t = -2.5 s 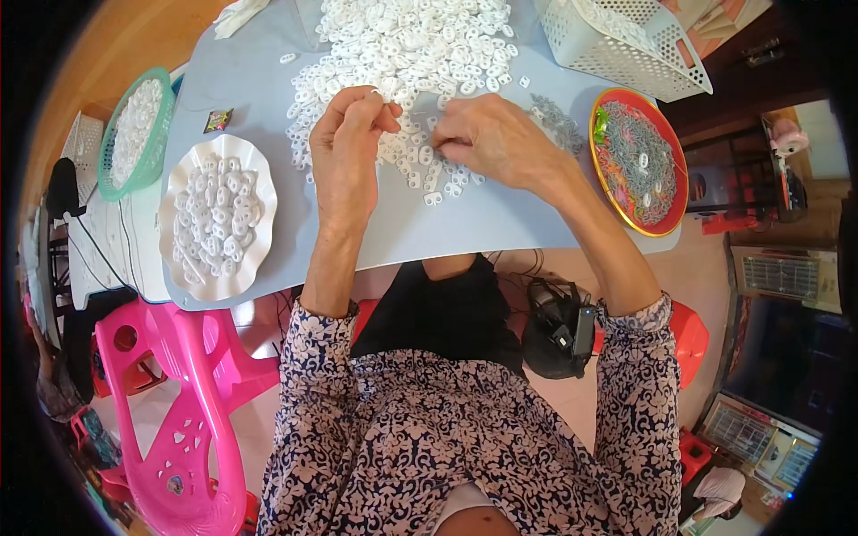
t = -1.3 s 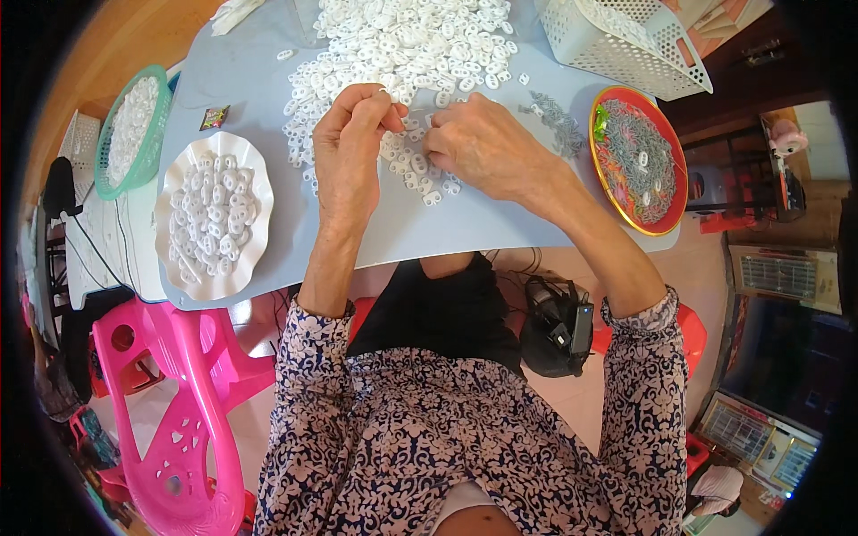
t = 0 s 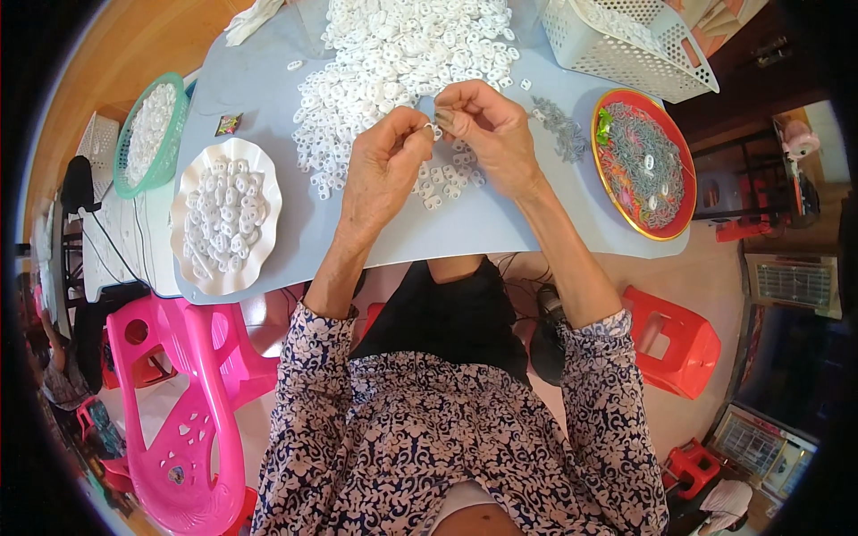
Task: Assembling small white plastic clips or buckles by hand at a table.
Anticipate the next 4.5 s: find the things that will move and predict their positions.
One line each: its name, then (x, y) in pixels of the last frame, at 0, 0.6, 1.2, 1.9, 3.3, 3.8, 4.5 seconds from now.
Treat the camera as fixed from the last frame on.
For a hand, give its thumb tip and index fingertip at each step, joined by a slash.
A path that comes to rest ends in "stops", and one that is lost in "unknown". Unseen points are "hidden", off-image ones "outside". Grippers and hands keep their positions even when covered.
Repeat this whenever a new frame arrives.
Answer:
right hand: (444, 115)/(439, 101) (442, 116)/(438, 116) (445, 114)/(447, 126) (446, 114)/(448, 123) (446, 116)/(449, 125) (448, 115)/(444, 119) (444, 123)/(435, 117)

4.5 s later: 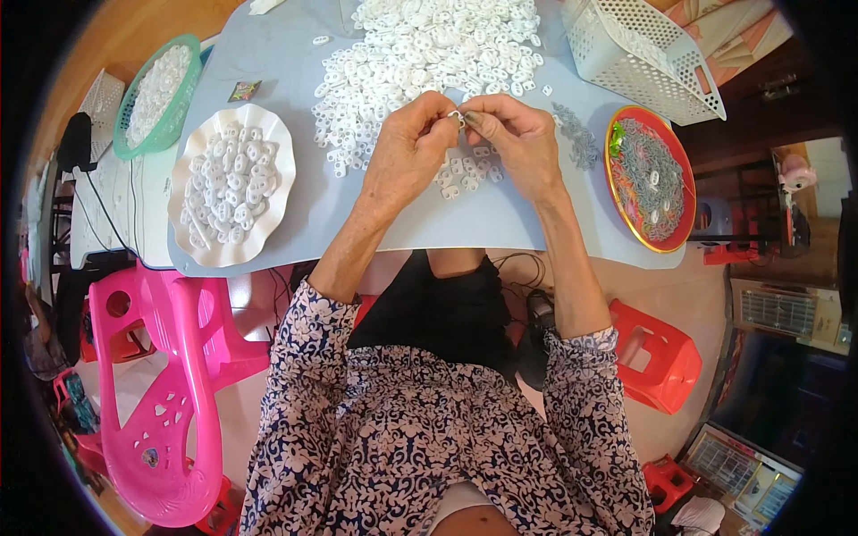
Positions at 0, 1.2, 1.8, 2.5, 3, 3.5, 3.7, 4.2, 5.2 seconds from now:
white plastic clip base: (457, 118) (462, 121) (465, 124) (460, 117) (457, 115) (443, 101) stops
left hand: (449, 123)/(454, 129) (455, 127)/(455, 138) (461, 126)/(470, 135) (456, 119)/(461, 128) (451, 117)/(457, 126) (440, 105)/(448, 109) stops
right hand: (471, 117)/(462, 109) (476, 120)/(461, 115) (482, 109)/(473, 115) (474, 112)/(463, 111) (474, 111)/(461, 109) (481, 125)/(471, 119) (493, 125)/(484, 118) (476, 123)/(473, 116) (467, 150)/(465, 145)

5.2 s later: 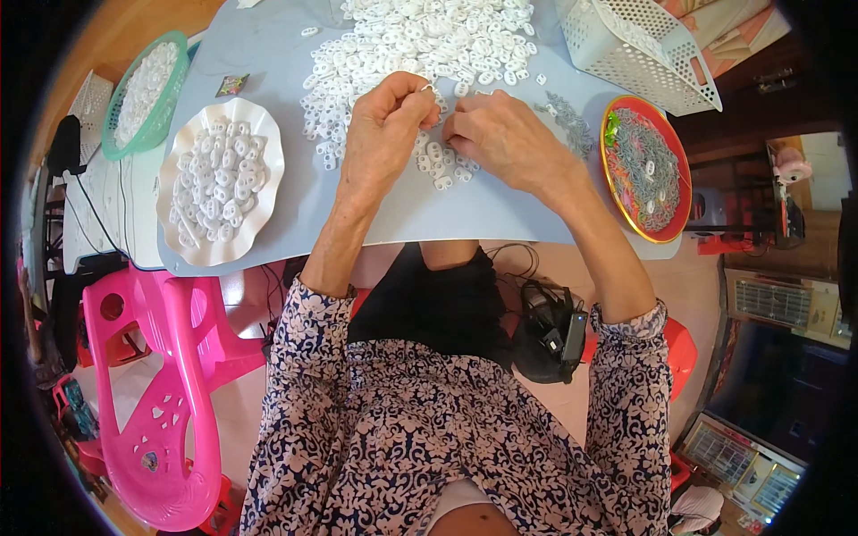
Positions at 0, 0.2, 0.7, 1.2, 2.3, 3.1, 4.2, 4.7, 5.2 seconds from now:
white plastic clip base: (430, 90) (431, 88) (443, 103) (448, 109) (454, 109) (453, 103) (462, 88) (469, 87) (461, 93)
white plastic clip cover: hidden hidden hidden hidden hidden hidden (436, 118) (451, 98) (440, 78)
left hand: (426, 95)/(434, 99) (427, 94)/(435, 99) (438, 103)/(443, 112) (443, 112)/(445, 121) (447, 113)/(454, 117) (448, 115)/(452, 113) (432, 131)/(437, 116) (441, 97)/(448, 90) (432, 80)/(438, 75)
right hand: (459, 140)/(457, 135) (460, 134)/(460, 127) (469, 99)/(460, 93) (463, 103)/(463, 84) (468, 99)/(462, 106) (471, 96)/(463, 102) (469, 88)/(463, 89) (480, 84)/(464, 83) (472, 92)/(463, 79)

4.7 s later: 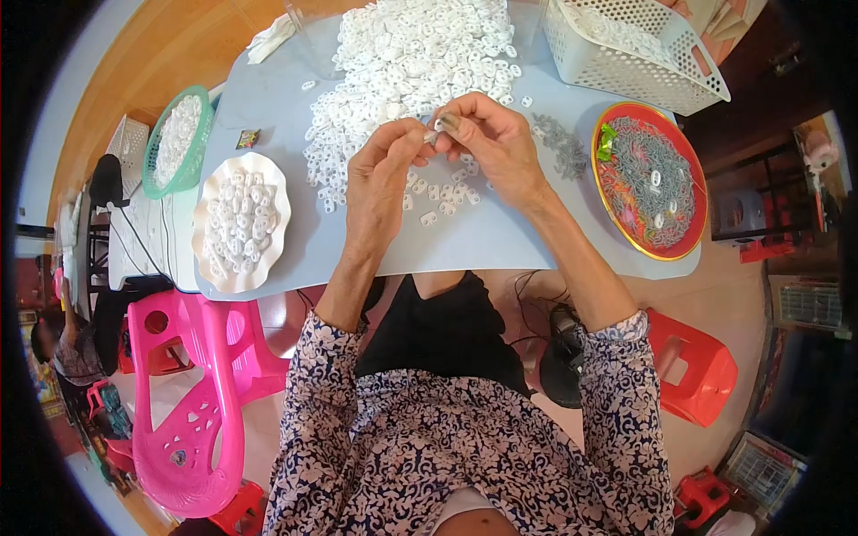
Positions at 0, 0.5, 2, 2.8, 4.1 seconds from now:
white plastic clip cover: (428, 137) (417, 118) (432, 123) (438, 136) hidden
left hand: (416, 137)/(425, 129) (407, 122)/(417, 116) (417, 127)/(431, 138) (422, 136)/(430, 152) (355, 109)/(374, 117)
right hand: (448, 120)/(437, 121) (444, 129)/(435, 117) (443, 137)/(435, 111) (437, 151)/(439, 132) (530, 41)/(531, 35)

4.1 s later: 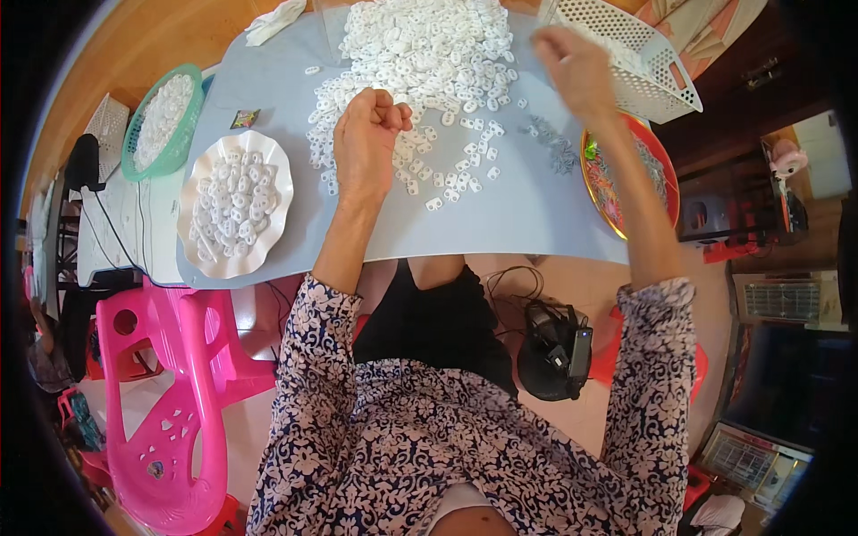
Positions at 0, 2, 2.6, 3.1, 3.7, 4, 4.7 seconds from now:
white plastic clip base: hidden (450, 116) (447, 113) (410, 103) (404, 99) (413, 101) (437, 116)
left hand: (376, 93)/(392, 103) (440, 106)/(453, 124) (448, 115)/(457, 121) (402, 95)/(417, 99) (391, 93)/(400, 91) (401, 97)/(409, 95) (430, 112)/(440, 117)
right hand: (541, 51)/(541, 46) (465, 117)/(458, 108) (468, 111)/(466, 116) (475, 103)/(471, 98) (456, 117)/(450, 109) (462, 122)/(456, 116) (533, 100)/(533, 98)

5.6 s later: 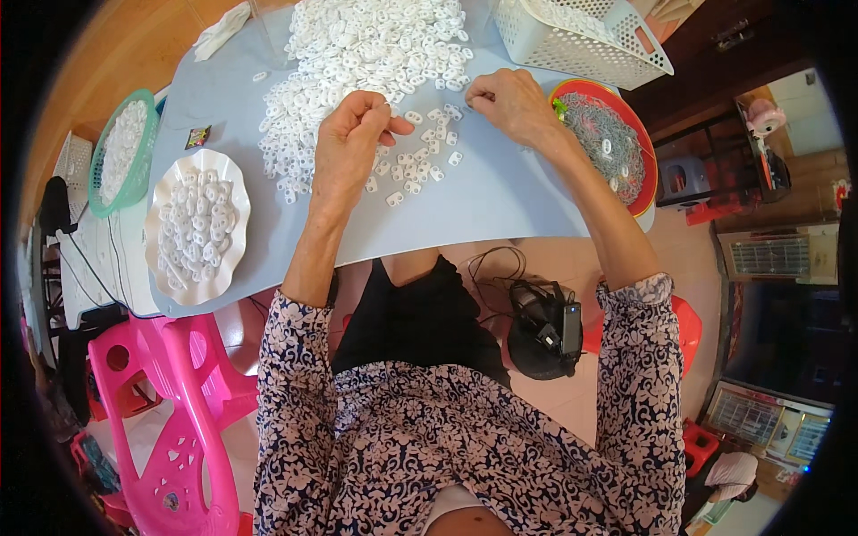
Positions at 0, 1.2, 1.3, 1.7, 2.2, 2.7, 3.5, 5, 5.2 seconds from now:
white plastic clip base: (386, 106) (409, 118) (411, 120) (409, 120) (414, 121) (415, 119) stops
small metal spring: (469, 105) (415, 109) (416, 106) (413, 112) hidden hidden hidden hidden hidden
left hand: (384, 107)/(394, 113) (402, 116)/(409, 126) (404, 118)/(409, 128) (402, 116)/(409, 125) (407, 122)/(412, 128) (410, 125)/(412, 123) (408, 122)/(413, 122) (382, 122)/(382, 113) (398, 128)/(397, 114)
right hand: (478, 101)/(475, 101) (420, 111)/(416, 101) (422, 111)/(418, 101) (420, 113)/(416, 101) (419, 111)/(418, 119) (422, 107)/(425, 121) (425, 110)/(423, 115) (425, 109)/(415, 101) (424, 109)/(415, 100)

